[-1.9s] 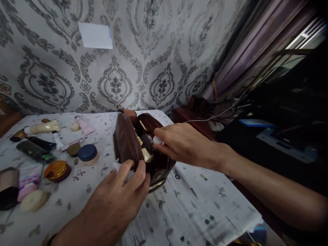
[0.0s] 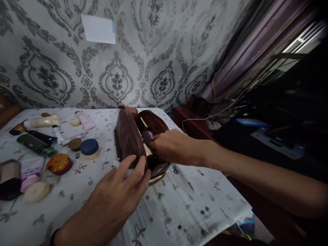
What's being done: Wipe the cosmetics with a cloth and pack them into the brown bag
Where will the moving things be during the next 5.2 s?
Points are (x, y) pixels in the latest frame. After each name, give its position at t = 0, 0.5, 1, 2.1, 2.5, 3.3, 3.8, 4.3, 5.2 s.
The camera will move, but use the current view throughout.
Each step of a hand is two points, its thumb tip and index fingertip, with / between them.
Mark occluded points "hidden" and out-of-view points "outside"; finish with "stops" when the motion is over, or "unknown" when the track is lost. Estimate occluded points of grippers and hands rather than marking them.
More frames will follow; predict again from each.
foundation bottle with black cap: (10, 179) (10, 179) (10, 179) (10, 179) (10, 179) (4, 174) (83, 189) (86, 195) (90, 205)
white cloth: (116, 165) (116, 165) (115, 165) hidden hidden hidden hidden (85, 223) (72, 204)
left hand: (127, 186)/(148, 172) (127, 185)/(148, 171) (127, 184)/(148, 171) (98, 197)/(109, 186) (26, 175)/(38, 177) outside (81, 210)/(82, 192) (98, 206)/(104, 197) (76, 186)/(83, 179)
right hand: (160, 150)/(156, 151) (159, 150)/(158, 154) (159, 151)/(158, 153) (139, 154)/(155, 164) (83, 236)/(101, 239) (69, 235)/(80, 230) (80, 198)/(77, 195) (78, 225)/(79, 208) (77, 229)/(80, 203)

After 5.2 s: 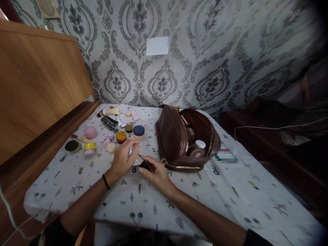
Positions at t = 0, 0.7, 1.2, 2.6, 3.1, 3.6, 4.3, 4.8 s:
foundation bottle with black cap: (143, 163) (143, 157) (147, 153) (143, 174) (143, 158) (144, 164) (143, 167) (141, 162)
white cloth: (135, 156) (128, 159) (142, 167) (132, 165) (146, 175) (137, 163) (133, 162) (138, 161)
left hand: (138, 147)/(140, 146) (133, 142)/(133, 143) (142, 151)/(145, 150) (137, 141)/(138, 146) (154, 170)/(142, 142) (140, 146)/(142, 153) (136, 141)/(142, 148) (132, 141)/(140, 143)
right hand: (139, 169)/(138, 159) (145, 158)/(149, 153) (144, 159)/(143, 152) (141, 167)/(136, 167) (147, 158)/(144, 156) (141, 166)/(139, 163) (145, 158)/(138, 165) (145, 158)/(140, 156)

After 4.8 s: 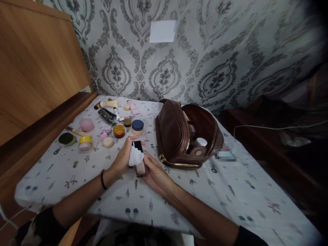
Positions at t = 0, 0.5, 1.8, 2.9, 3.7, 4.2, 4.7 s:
foundation bottle with black cap: (139, 159) (148, 147) hidden hidden hidden hidden hidden
white cloth: (135, 156) (145, 170) (157, 171) (157, 169) (156, 163) stops
left hand: (130, 136)/(138, 138) (150, 159)/(146, 139) (160, 161)/(162, 161) (161, 162)/(163, 161) (163, 162)/(165, 165) stops
right hand: (143, 154)/(138, 152) (153, 148)/(144, 139) (210, 132)/(205, 130) (201, 133)/(196, 133) (204, 134)/(196, 133) (211, 131)/(203, 133) (187, 140)/(184, 141)

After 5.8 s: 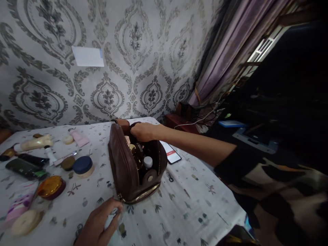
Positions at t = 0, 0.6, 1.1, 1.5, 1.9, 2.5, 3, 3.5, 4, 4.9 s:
white cloth: (112, 217) (112, 217) (113, 219) (114, 220) (113, 219) (113, 221) (112, 217) (112, 218) (112, 220) (111, 230)
right hand: (137, 137)/(136, 138) (136, 146)/(132, 137) (133, 138)/(131, 137) (132, 139)/(132, 135) (132, 143)/(133, 139) (142, 154)/(135, 142) (142, 146)/(140, 141) (151, 150)/(146, 149) (152, 162)/(147, 168) (150, 163)/(149, 169)

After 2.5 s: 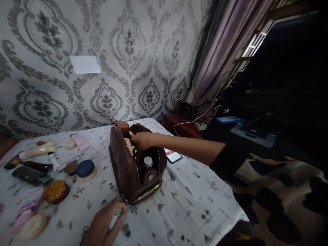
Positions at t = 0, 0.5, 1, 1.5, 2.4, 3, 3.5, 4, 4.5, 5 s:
white cloth: (116, 221) (116, 218) (116, 218) (115, 221) (115, 230) (115, 232) (115, 230) (115, 230) (114, 233) (114, 234)
right hand: (142, 155)/(135, 144) (141, 147)/(140, 143) (150, 151)/(146, 149) (152, 162)/(147, 168) (150, 163)/(149, 169) (150, 160)/(151, 165) (150, 160)/(151, 164) (152, 160)/(153, 164) (149, 162)/(153, 167) (147, 162)/(151, 167)

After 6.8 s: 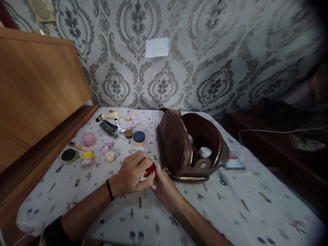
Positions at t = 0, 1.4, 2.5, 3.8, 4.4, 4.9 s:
white cloth: (147, 177) (143, 168) (65, 139) (139, 184) (134, 183) hidden
red jar with amber lid: (149, 169) (144, 156) (128, 152) stops
small jar with yellow lid: (88, 159) (88, 159) (88, 159) (142, 180) (143, 173) (139, 176)
left hand: (152, 171)/(153, 173) (148, 157)/(147, 154) (70, 133)/(72, 133) (153, 185)/(142, 182) (141, 158)/(145, 163) unknown
right hand: (155, 164)/(146, 170) (151, 166)/(145, 167) (143, 175)/(138, 173) (147, 183)/(137, 183) (149, 181)/(142, 172) (138, 186)/(139, 166)

